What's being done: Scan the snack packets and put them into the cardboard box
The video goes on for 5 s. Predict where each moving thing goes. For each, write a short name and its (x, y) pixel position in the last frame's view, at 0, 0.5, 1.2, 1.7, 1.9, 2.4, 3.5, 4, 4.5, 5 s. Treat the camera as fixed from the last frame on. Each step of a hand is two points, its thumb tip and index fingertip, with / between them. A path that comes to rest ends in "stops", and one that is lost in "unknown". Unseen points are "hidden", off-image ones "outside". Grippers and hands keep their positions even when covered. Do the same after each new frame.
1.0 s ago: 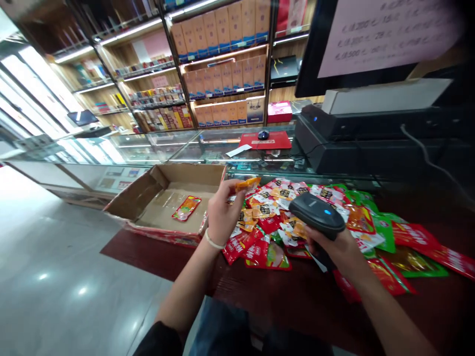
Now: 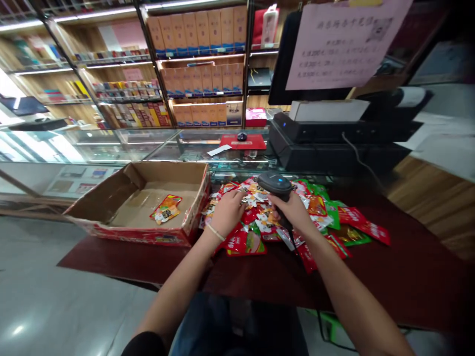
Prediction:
black barcode scanner: (275, 186) (275, 192) (265, 199) (262, 203) (270, 196) (254, 195) (276, 189) (280, 188) (281, 188) (273, 194)
small orange and white snack packet: hidden hidden (232, 192) (230, 191) (238, 187) (166, 190) (159, 204) stops
small orange and white snack packet: hidden hidden hidden hidden hidden hidden hidden hidden (285, 242) (289, 263)
left hand: (246, 204)/(249, 196) (243, 203)/(252, 195) (230, 190)/(225, 191) (231, 191)/(226, 189) (235, 188)/(229, 189) (162, 193)/(165, 191) (244, 218)/(251, 209) (229, 194)/(229, 191) (237, 193)/(230, 193) (234, 192)/(227, 191)
right hand: (267, 195)/(272, 202) (268, 199)/(273, 206) (258, 210)/(262, 211) (256, 214)/(259, 214) (261, 207)/(267, 215) (244, 209)/(254, 218) (268, 199)/(273, 208) (271, 196)/(274, 204) (270, 196)/(275, 200) (265, 203)/(273, 210)

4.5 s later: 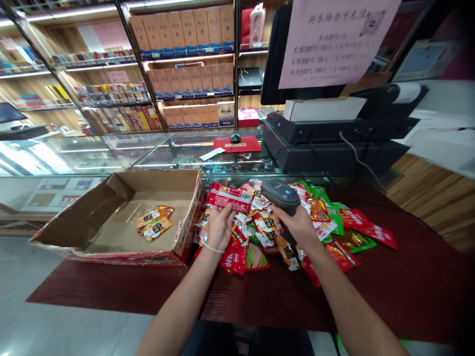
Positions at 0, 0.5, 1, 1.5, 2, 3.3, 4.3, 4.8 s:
black barcode scanner: (281, 196) (272, 203) (278, 198) (265, 206) (344, 250) (261, 215) (275, 214) (268, 208)
long red snack packet: (229, 199) (226, 198) (211, 181) (154, 232) stops
small orange and white snack packet: (288, 253) (293, 277) (293, 277) (293, 277) (293, 276) (231, 199) (183, 196) (148, 223)
left hand: (232, 204)/(225, 204) (230, 203)/(222, 201) (201, 198)/(196, 189) (158, 217)/(167, 206) (288, 278)/(298, 272) (223, 200)/(219, 202) (169, 204)/(172, 196) (181, 219)/(186, 211)
right hand: (270, 206)/(274, 210) (264, 214)/(273, 221) (267, 212)/(276, 221) (254, 223)/(266, 233) (331, 265)/(342, 279) (258, 228)/(260, 219) (266, 226)/(274, 235) (259, 223)/(267, 230)

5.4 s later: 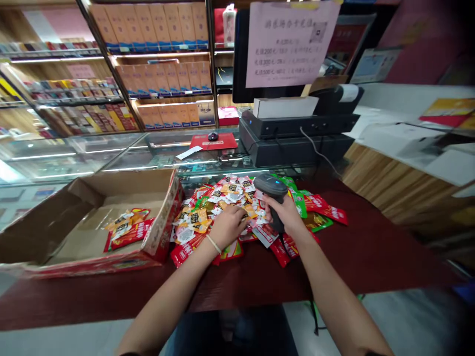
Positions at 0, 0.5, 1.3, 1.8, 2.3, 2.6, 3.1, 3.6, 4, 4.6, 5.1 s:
black barcode scanner: (271, 188) (268, 189) (249, 206) (255, 200) (247, 201) (252, 197) (279, 188) (279, 187) (263, 197) (248, 208) (252, 196)
small orange and white snack packet: (249, 211) (236, 211) (216, 194) (214, 188) (143, 215) stops
small pink and white snack packet: hidden hidden hidden hidden hidden hidden (248, 219) (247, 225) (219, 198) (217, 199) (194, 182)
left hand: (249, 220)/(248, 215) (228, 209)/(231, 204) (212, 198)/(208, 189) (209, 196)/(205, 184) (127, 214)/(134, 207) (132, 209)/(139, 202) (254, 222)/(255, 216) (249, 234)/(256, 220) (221, 200)/(222, 196) (216, 198)/(217, 192) (188, 191)/(192, 178)
right hand: (262, 195)/(267, 206) (259, 198)/(263, 207) (243, 218)/(242, 206) (245, 214)/(249, 217) (238, 216)/(244, 222) (242, 211)/(247, 214) (272, 198)/(273, 203) (271, 197)/(274, 203) (254, 208)/(260, 213) (246, 222)/(244, 209) (242, 209)/(247, 215)

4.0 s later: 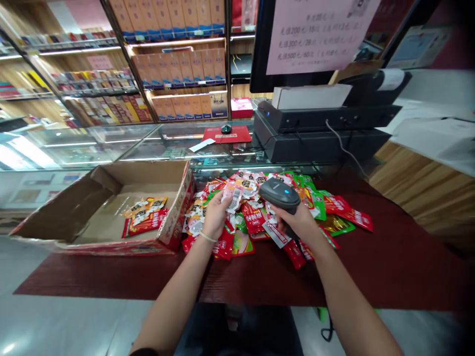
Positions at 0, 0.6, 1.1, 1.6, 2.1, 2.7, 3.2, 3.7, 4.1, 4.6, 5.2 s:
black barcode scanner: (280, 195) (263, 205) (268, 193) (226, 193) (245, 208) (253, 230) (262, 219) (266, 188) (262, 198) (270, 196) (248, 199)
small pink and white snack packet: (232, 193) (230, 193) (208, 175) (141, 222) stops
long red snack packet: (198, 244) (198, 244) (198, 244) (198, 244) (198, 244) (210, 242) (219, 209) (231, 183) (231, 187) (228, 177) (134, 210)
left hand: (235, 195)/(236, 191) (230, 192)/(231, 187) (204, 184)/(208, 171) (129, 206)/(135, 193) (182, 224)/(192, 214) (205, 253)/(215, 237) (203, 215)/(205, 205) (218, 191)/(220, 184) (217, 194)/(219, 188) (209, 191)/(212, 181) (120, 206)/(133, 196)
right hand: (270, 206)/(275, 212) (260, 219)/(258, 206) (257, 206)/(262, 213) (217, 209)/(229, 218) (235, 225)/(245, 232) (244, 246)/(253, 248) (253, 233)/(261, 240) (259, 200)/(263, 192) (257, 210)/(256, 202) (258, 208)/(261, 213) (238, 215)/(241, 212)

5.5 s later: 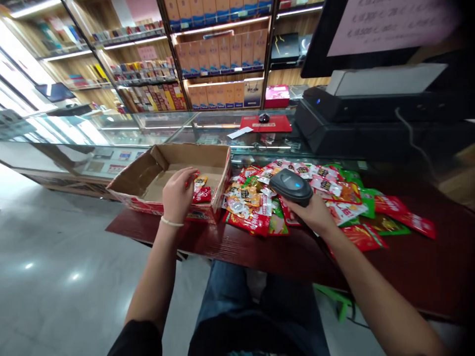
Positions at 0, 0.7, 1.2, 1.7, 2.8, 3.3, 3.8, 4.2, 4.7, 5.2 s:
black barcode scanner: (291, 187) (308, 216) (314, 212) (342, 179) (310, 189) (320, 184) (310, 184) (323, 179) (371, 170) (379, 172)
long red snack packet: (249, 222) (259, 225) (263, 215) (271, 177) (260, 174) (264, 163) (203, 179) stops
left hand: (194, 178)/(199, 172) (256, 235)/(264, 223) (266, 215)/(265, 212) (256, 167)/(256, 171) (264, 173)/(256, 172) (266, 172)/(265, 162) (198, 178)/(205, 162) (209, 171)/(210, 164) (299, 171)/(304, 162) (306, 180)/(316, 171)
right hand: (282, 201)/(282, 196) (297, 230)/(301, 228) (302, 224)/(307, 229) (326, 190)/(327, 199) (301, 200)/(302, 197) (306, 194)/(310, 203) (299, 195)/(302, 203) (312, 188)/(313, 195) (355, 178)/(354, 190) (362, 177)/(358, 187)

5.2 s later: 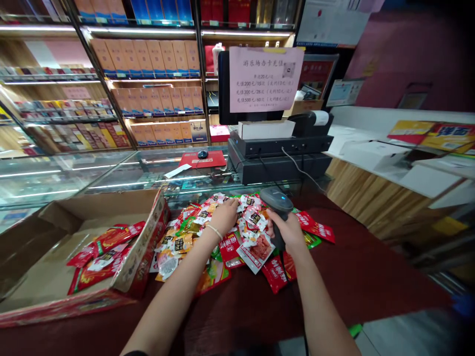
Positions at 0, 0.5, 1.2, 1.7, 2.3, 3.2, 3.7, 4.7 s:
black barcode scanner: (276, 202) (264, 206) (238, 223) (231, 231) (238, 224) (303, 285) (283, 267) (222, 230)
small pink and white snack packet: (237, 204) (203, 209) (191, 216) (190, 217) (102, 223) (119, 255) stops
small pink and white snack packet: hidden (245, 311) (245, 311) (245, 311) (245, 311) (249, 317) (229, 291) (185, 214)
left hand: (236, 213)/(242, 203) (208, 213)/(207, 215) (188, 218)/(187, 211) (188, 217)/(186, 208) (86, 239)/(103, 215) (255, 346)/(257, 307) (227, 306)/(236, 299) (184, 217)/(184, 213)
right hand: (266, 209)/(269, 217) (253, 215)/(258, 224) (230, 237)/(232, 234) (226, 247)/(228, 238) (228, 241)/(235, 239) (289, 307)/(303, 323) (272, 289)/(283, 297) (217, 242)/(218, 233)

